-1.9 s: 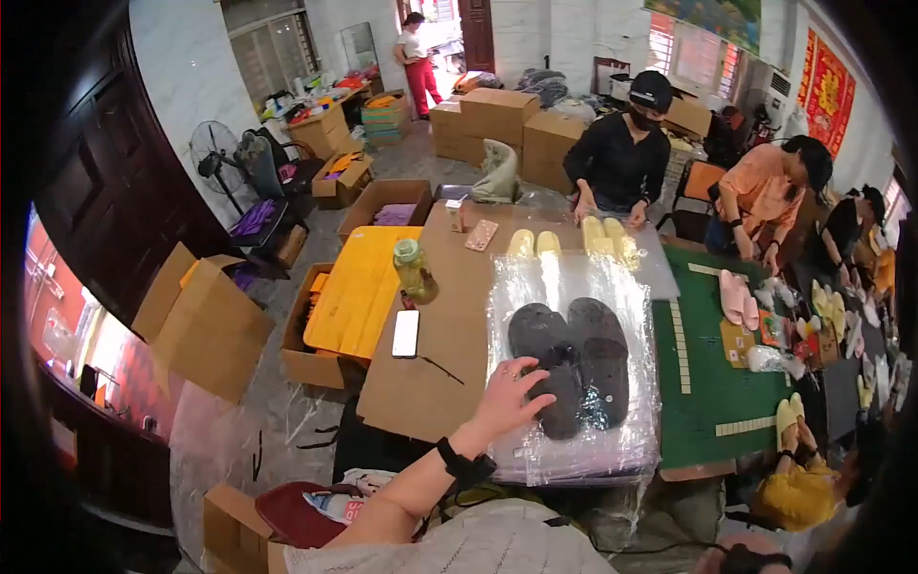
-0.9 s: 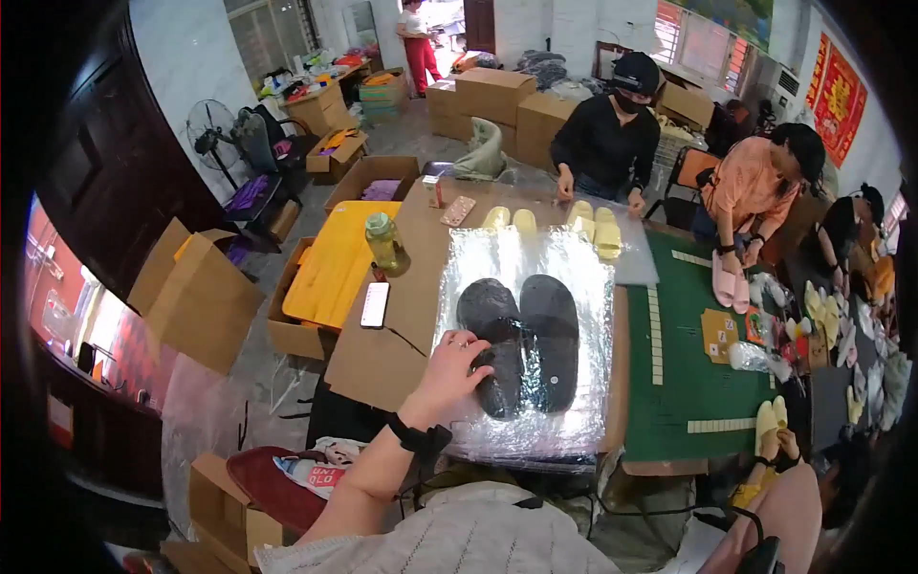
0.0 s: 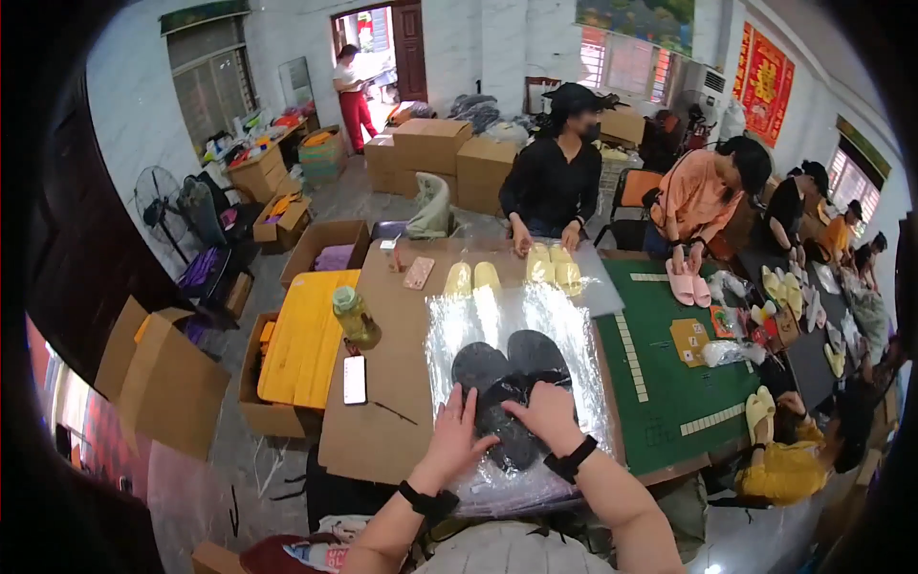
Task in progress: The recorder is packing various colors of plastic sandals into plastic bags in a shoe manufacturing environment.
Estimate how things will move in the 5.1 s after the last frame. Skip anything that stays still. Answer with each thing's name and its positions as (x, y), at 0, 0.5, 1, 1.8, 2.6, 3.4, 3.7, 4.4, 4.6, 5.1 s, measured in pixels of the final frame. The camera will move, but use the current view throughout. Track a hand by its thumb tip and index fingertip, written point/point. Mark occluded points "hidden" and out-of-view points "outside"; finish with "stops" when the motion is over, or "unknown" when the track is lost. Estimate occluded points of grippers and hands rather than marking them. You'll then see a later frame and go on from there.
pair of black sandals: (511, 390) (532, 390) (523, 396) (525, 387) (563, 387) (542, 387) (558, 384) (547, 399) (532, 378) (530, 382)
clear plastic bag: (512, 395) (528, 396) (522, 401) (524, 395) (561, 395) (541, 394) (556, 391) (543, 406) (530, 386) (526, 391)
left hand: (494, 437)/(472, 391) (493, 443)/(467, 401) (486, 456)/(471, 414) (475, 427)/(465, 399) (475, 429)/(465, 400) (475, 429)/(465, 399) (474, 429)/(464, 400) (474, 429)/(464, 400) (474, 428)/(465, 398) (474, 461)/(487, 421)
right hand: (504, 405)/(537, 398) (532, 388)/(545, 392) (524, 393)/(536, 398) (525, 381)/(537, 385) (565, 378)/(574, 386) (543, 382)/(553, 385) (560, 383)/(569, 390) (549, 396)/(559, 400) (539, 371)/(550, 379) (609, 425)/(604, 410)

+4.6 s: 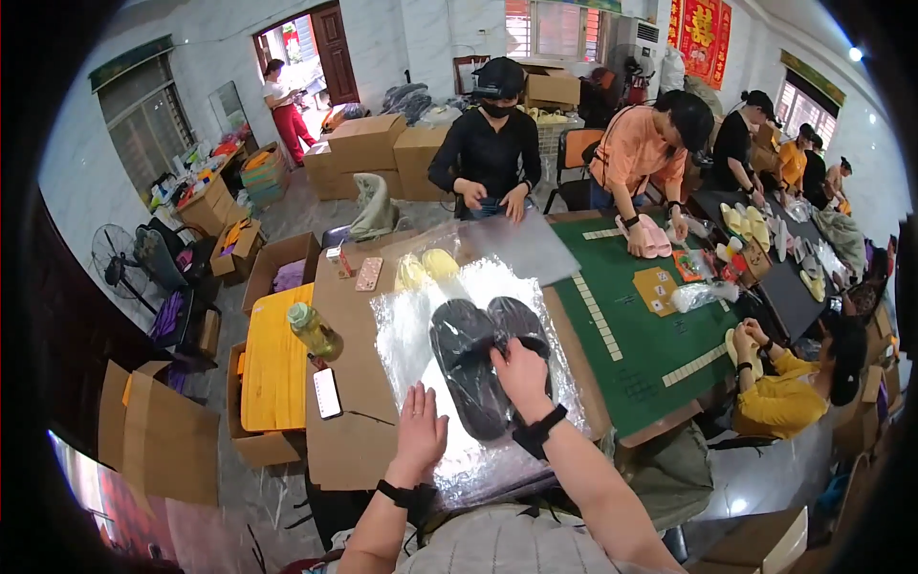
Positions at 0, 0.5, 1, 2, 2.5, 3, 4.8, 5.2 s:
pair of black sandals: (486, 359) (482, 364) (482, 364) (482, 364) (482, 364) (482, 364) (488, 358) (601, 377)
clear plastic bag: (488, 367) (483, 373) (485, 379) (481, 373) (482, 369) (482, 369) (485, 359) (596, 373)
left hand: (443, 419)/(429, 391) (447, 452)/(449, 410) (431, 456)/(435, 449) (435, 435)/(429, 445) (437, 426)/(420, 404) (489, 456)/(488, 419) (461, 456)/(437, 419) (462, 454)/(445, 414)
right hand: (494, 351)/(508, 356) (577, 392)/(567, 379) (569, 430)/(563, 426) (497, 448)/(500, 409) (521, 429)/(529, 395) (523, 430)/(528, 395) (484, 356)/(491, 357) (612, 373)/(617, 380)

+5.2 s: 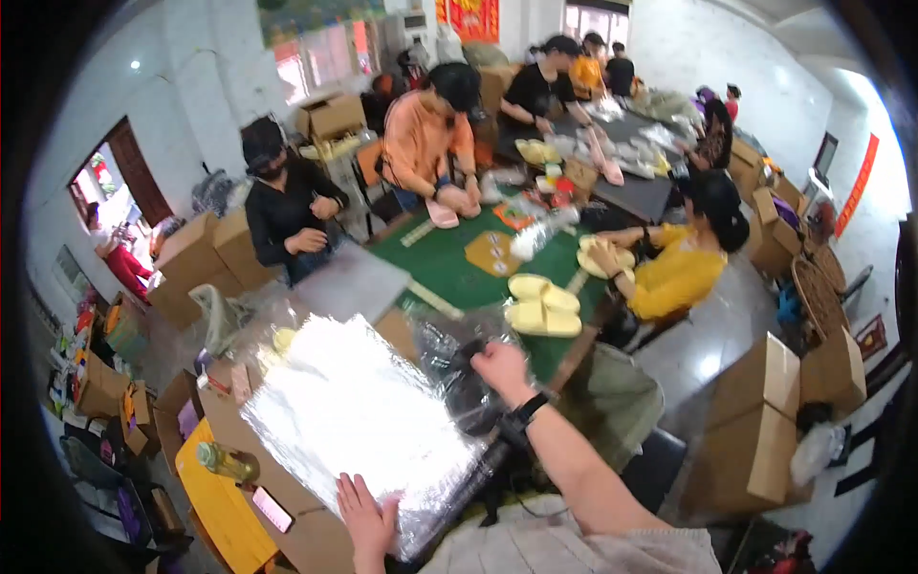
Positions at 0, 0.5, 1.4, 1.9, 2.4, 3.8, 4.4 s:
pair of black sandals: (465, 370) (603, 418) hidden hidden hidden hidden hidden
clear plastic bag: (462, 367) (600, 417) hidden hidden hidden hidden hidden
pair of yellow sandals: (542, 306) (542, 306) (527, 322) (515, 344) (441, 413) (453, 460) (427, 466)
clear plastic bag: (366, 423) (366, 423) (366, 423) (345, 413) (356, 439) stops
left hand: (394, 503)/(355, 478) (391, 510)/(350, 485) (390, 517)/(356, 494) (389, 499)/(367, 489) (375, 484)/(371, 487) (379, 471)/(377, 464) (387, 473)/(367, 450)
right hand: (475, 360)/(485, 362) (617, 408)/(626, 412) (529, 329)/(528, 323) (525, 346)/(521, 340) (466, 401)/(463, 386) (461, 450)/(462, 442) (432, 475)/(443, 463)

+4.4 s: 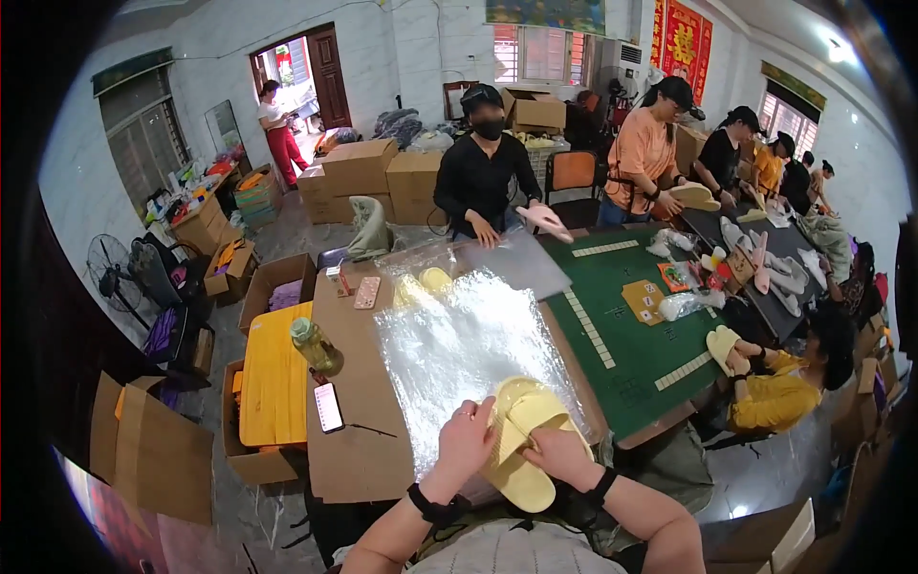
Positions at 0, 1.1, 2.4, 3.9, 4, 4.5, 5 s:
pair of yellow sandals: (532, 438) (486, 386) (486, 370) (486, 370) (486, 370) (495, 378) (496, 371)
clear plastic bag: (476, 385) (481, 379) (480, 376) (483, 384) (486, 388) (491, 390) (497, 382)
left hand: (492, 427)/(489, 399) (503, 421)/(510, 406) (461, 445)/(447, 403) (432, 417)/(413, 401) (430, 418)/(414, 405) (442, 412)/(448, 402) (449, 420)/(442, 397)
right hand: (523, 450)/(537, 445) (494, 390)/(493, 395) (528, 430)/(537, 409) (558, 386)/(560, 379) (562, 397)/(561, 391) (482, 394)/(503, 397) (492, 369)/(506, 374)

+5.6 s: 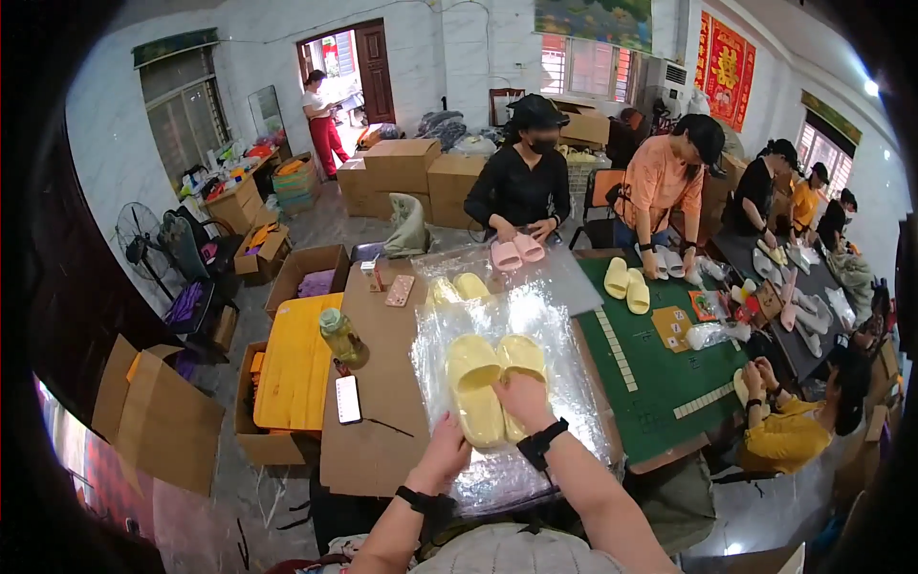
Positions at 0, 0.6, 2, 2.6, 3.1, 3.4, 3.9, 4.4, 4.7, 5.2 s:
left hand: (472, 435)/(481, 420) (446, 461)/(457, 435) (449, 437)/(446, 447) (482, 459)/(483, 427) (486, 463)/(484, 429) (485, 462)/(484, 430) (488, 465)/(483, 430) (490, 466)/(481, 429) (489, 470)/(486, 433) (488, 473)/(489, 437)
right hand: (495, 380)/(509, 386) (573, 455)/(560, 446) (578, 410)/(588, 400) (497, 464)/(493, 437) (538, 437)/(542, 413) (558, 422)/(567, 400) (541, 438)/(551, 410) (500, 395)/(511, 387) (479, 383)/(495, 383) (482, 376)/(497, 381)

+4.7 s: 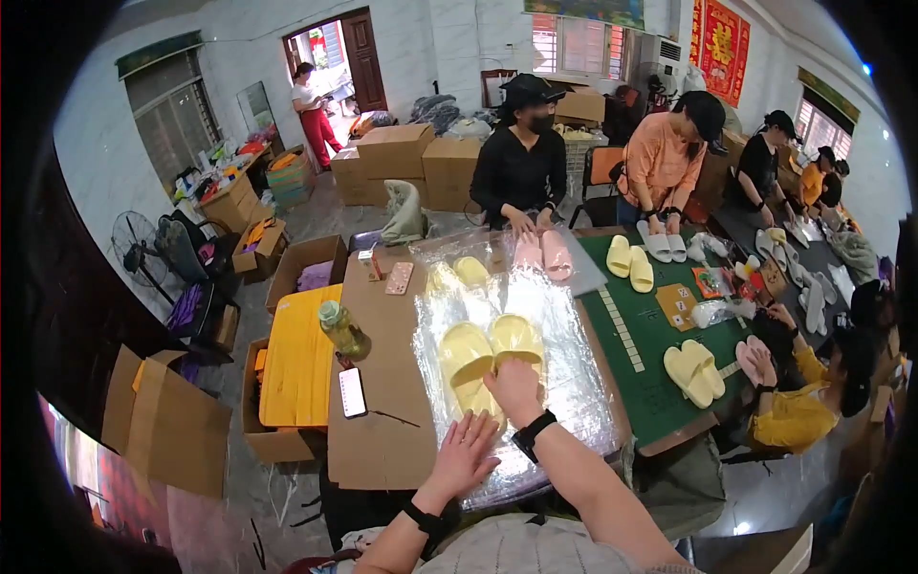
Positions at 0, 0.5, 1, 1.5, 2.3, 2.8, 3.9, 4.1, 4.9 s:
pair of yellow sandals: (491, 370) (493, 369) (505, 368) (606, 398) (661, 469) hidden hidden hidden hidden
clear plastic bag: (496, 369) (499, 367) (507, 368) (601, 402) (652, 475) hidden hidden hidden hidden
pair of yellow sandals: (694, 372) (694, 372) (694, 372) (694, 372) (694, 372) (696, 378) (642, 400) (556, 408) (640, 431)
left hand: (499, 459)/(494, 422) (498, 463)/(498, 426) (492, 417)/(456, 376) (491, 433)/(491, 409) (486, 439)/(486, 410) (500, 439)/(495, 411) (517, 452)/(506, 409) (515, 444)/(507, 413) (524, 462)/(515, 424)
right hand: (485, 371)/(502, 370) (488, 364)/(504, 368) (507, 360)/(517, 367) (604, 398)/(609, 403) (682, 442)/(690, 443) (699, 380)/(705, 371) (655, 402)/(656, 392) (574, 415)/(584, 414) (652, 439)/(658, 445)

